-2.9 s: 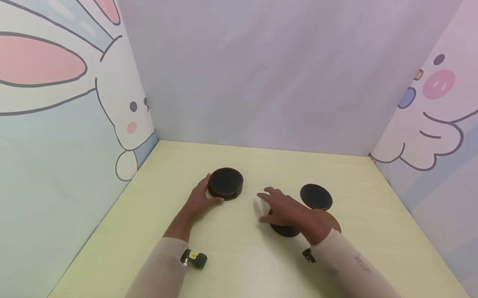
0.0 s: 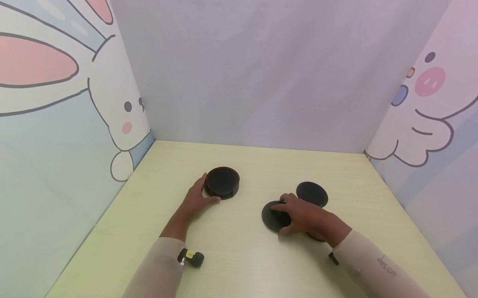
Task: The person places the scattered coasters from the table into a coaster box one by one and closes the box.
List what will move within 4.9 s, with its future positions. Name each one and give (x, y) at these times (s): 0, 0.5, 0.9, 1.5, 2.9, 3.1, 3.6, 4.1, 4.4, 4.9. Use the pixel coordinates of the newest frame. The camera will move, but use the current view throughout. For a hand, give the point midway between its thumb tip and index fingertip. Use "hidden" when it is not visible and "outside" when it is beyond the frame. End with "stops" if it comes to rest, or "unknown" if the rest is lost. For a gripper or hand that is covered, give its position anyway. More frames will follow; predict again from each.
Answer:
black round coaster: (277, 216) (275, 216) (272, 210) (264, 201) (238, 181) (232, 178) (222, 179) stops
right hand: (278, 223) (276, 221) (272, 216) (264, 207) (235, 184) (230, 181) (222, 179) (218, 180) (221, 174) (240, 169)

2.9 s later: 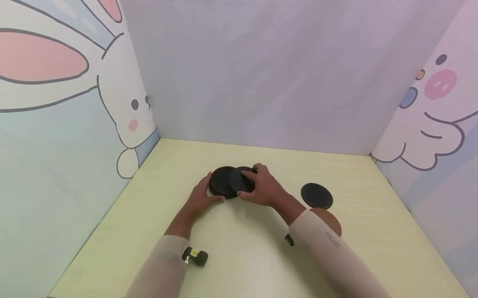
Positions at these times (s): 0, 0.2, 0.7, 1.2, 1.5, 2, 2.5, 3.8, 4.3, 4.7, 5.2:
black round coaster: (243, 180) (238, 178) (227, 179) stops
right hand: (240, 183) (235, 180) (227, 178) (223, 179) (226, 173) (245, 169) (262, 170) (303, 192) (309, 197) stops

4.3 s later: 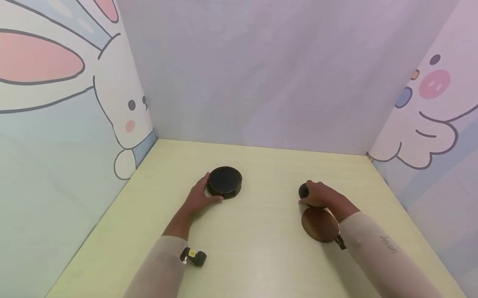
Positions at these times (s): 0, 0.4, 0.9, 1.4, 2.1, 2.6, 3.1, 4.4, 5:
black round coaster: (312, 195) (312, 195) (312, 195) (312, 194) (310, 192) (304, 186) (294, 181) (264, 178) (251, 176)
right hand: (307, 197) (308, 197) (309, 198) (308, 196) (307, 192) (300, 188) (291, 182) (259, 178) (245, 177)

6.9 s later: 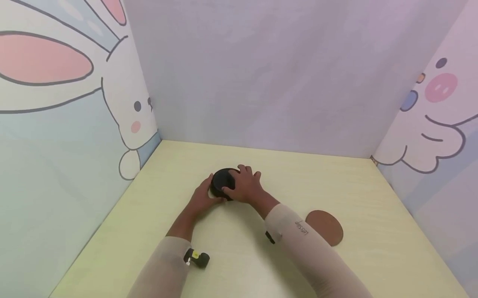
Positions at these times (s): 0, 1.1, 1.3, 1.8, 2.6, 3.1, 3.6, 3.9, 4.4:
right hand: (225, 180) (243, 174) (251, 175) (272, 177) (299, 204) (314, 218) (319, 225) stops

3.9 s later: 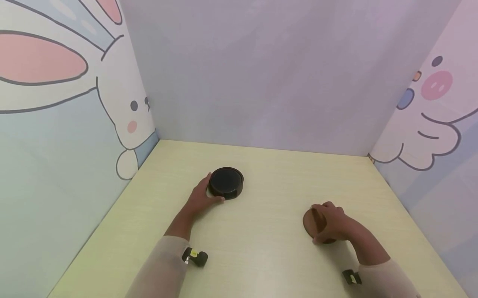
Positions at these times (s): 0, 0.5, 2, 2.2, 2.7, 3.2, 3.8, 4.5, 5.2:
brown round coaster: (320, 225) (320, 226) (300, 206) (296, 205) (283, 201) (266, 194) (250, 184) (232, 177) (223, 180)
right hand: (316, 225) (316, 226) (297, 207) (294, 205) (281, 202) (265, 196) (247, 186) (226, 178) (218, 180)

